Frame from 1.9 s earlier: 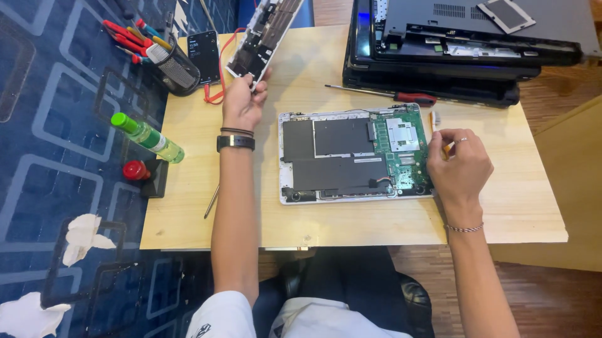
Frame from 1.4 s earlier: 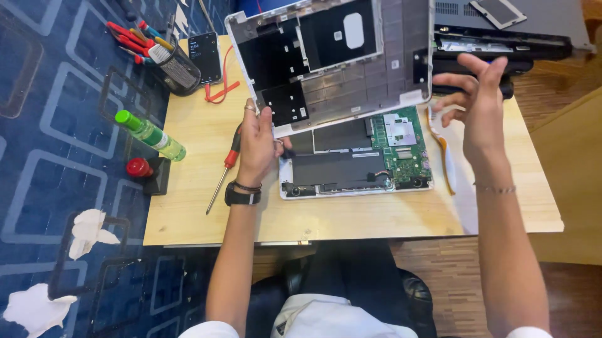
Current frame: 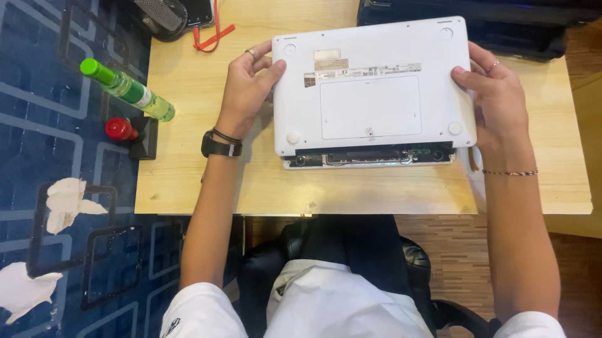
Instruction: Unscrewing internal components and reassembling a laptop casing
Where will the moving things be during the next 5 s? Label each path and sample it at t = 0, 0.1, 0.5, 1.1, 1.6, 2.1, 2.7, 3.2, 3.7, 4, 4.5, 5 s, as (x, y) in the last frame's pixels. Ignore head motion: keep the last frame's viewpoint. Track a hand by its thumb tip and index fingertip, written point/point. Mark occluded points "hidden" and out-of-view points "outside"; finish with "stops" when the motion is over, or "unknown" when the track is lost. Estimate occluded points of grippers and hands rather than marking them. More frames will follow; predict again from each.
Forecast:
white laptop bottom cover: (372, 86) (370, 90) (363, 100) (362, 107) (366, 109) (364, 111) (362, 112) (360, 112) (364, 108) (363, 108) (363, 111) (364, 113)
left hand: (283, 62)/(277, 41) (284, 67)/(276, 46) (287, 71)/(275, 56) (294, 76)/(277, 64) (301, 78)/(281, 91) (300, 80)/(275, 65) (301, 77)/(278, 68) (290, 80)/(271, 74) (294, 79)/(287, 64) (294, 77)/(285, 61) (293, 79)/(283, 63) (295, 84)/(284, 63)
right hand: (455, 72)/(457, 42) (449, 76)/(453, 49) (438, 78)/(440, 60) (437, 83)/(442, 69) (439, 84)/(446, 77) (435, 89)/(446, 84) (435, 86)/(449, 79) (432, 82)/(444, 82) (442, 70)/(432, 73) (440, 71)/(431, 70) (439, 73)/(435, 59) (432, 77)/(439, 56)

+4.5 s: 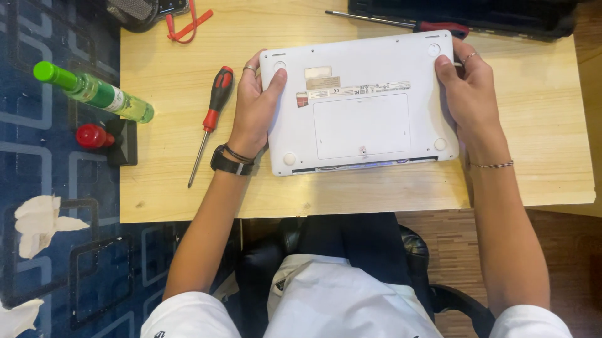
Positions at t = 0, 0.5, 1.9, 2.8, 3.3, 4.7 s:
white laptop bottom cover: (359, 103) (360, 105) (361, 107) (361, 111) (359, 116) (436, 84)
laptop body with exposed internals: (363, 166) (365, 169) hidden hidden hidden (324, 142)
left hand: (282, 72)/(269, 53) (285, 77)/(270, 53) (275, 68)/(264, 45) (269, 63)/(266, 58) (270, 63)/(271, 61) (259, 69)/(269, 63)
right hand: (440, 59)/(436, 43) (433, 63)/(440, 40) (449, 37)/(447, 19) (459, 33)/(450, 47) (387, 80)/(404, 30) (464, 24)/(478, 16)

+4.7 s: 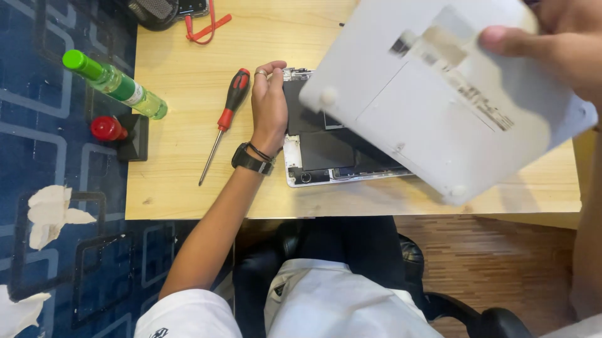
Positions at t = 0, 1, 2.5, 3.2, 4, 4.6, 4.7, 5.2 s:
white laptop bottom cover: (447, 94) (374, 120) (368, 114) (365, 114) (363, 114) (357, 115) stops
left hand: (276, 72)/(285, 67) (285, 68)/(285, 63) (294, 61)/(299, 74) (292, 62)/(290, 68) (297, 135)/(296, 108) (304, 157)/(270, 100) (301, 153)/(267, 101) (299, 145)/(261, 100)
right hand: (476, 40)/(487, 35) (395, 147)/(393, 147) (449, 50)/(460, 73) (448, 54)/(434, 70) (441, 135)/(438, 115) (409, 163)/(412, 139) (407, 161)/(410, 142) (403, 159)/(413, 147)

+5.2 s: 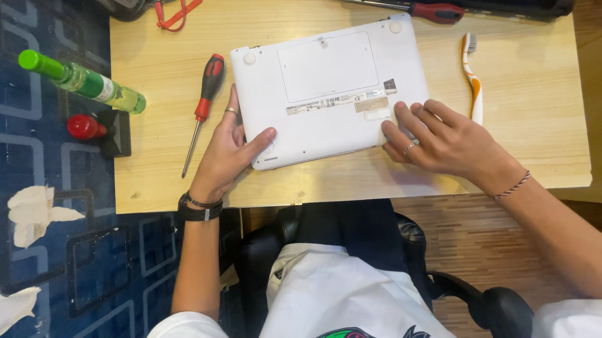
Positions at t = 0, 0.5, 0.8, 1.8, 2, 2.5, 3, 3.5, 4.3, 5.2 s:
white laptop bottom cover: (329, 92) (329, 91) (330, 88) (326, 84) (330, 85) (333, 85) (340, 73) (348, 70) (356, 65) (354, 66)
left hand: (271, 131)/(234, 86) (270, 140)/(236, 99) (277, 164)/(234, 107) (277, 157)/(234, 108) (279, 158)/(237, 108) (280, 160)/(243, 109) (281, 166)/(259, 153) (353, 160)/(345, 156) (375, 135)/(363, 125) (376, 139)/(362, 139)
right hand: (383, 140)/(392, 126) (393, 132)/(383, 128) (393, 131)/(380, 126) (360, 142)/(370, 121) (316, 154)/(328, 122) (317, 149)/(319, 116) (318, 126)/(327, 89) (319, 120)/(332, 85) (321, 120)/(333, 83) (318, 124)/(332, 87)

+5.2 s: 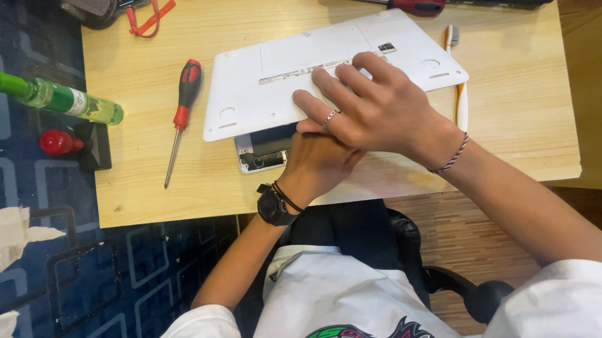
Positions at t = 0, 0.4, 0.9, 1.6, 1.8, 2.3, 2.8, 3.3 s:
left hand: (361, 140)/(348, 141) (361, 137)/(351, 130) (355, 127)/(356, 116) (334, 126)/(333, 122) (321, 126)/(320, 124) (356, 124)/(348, 127) (287, 145)/(287, 140) (294, 161)/(284, 144)

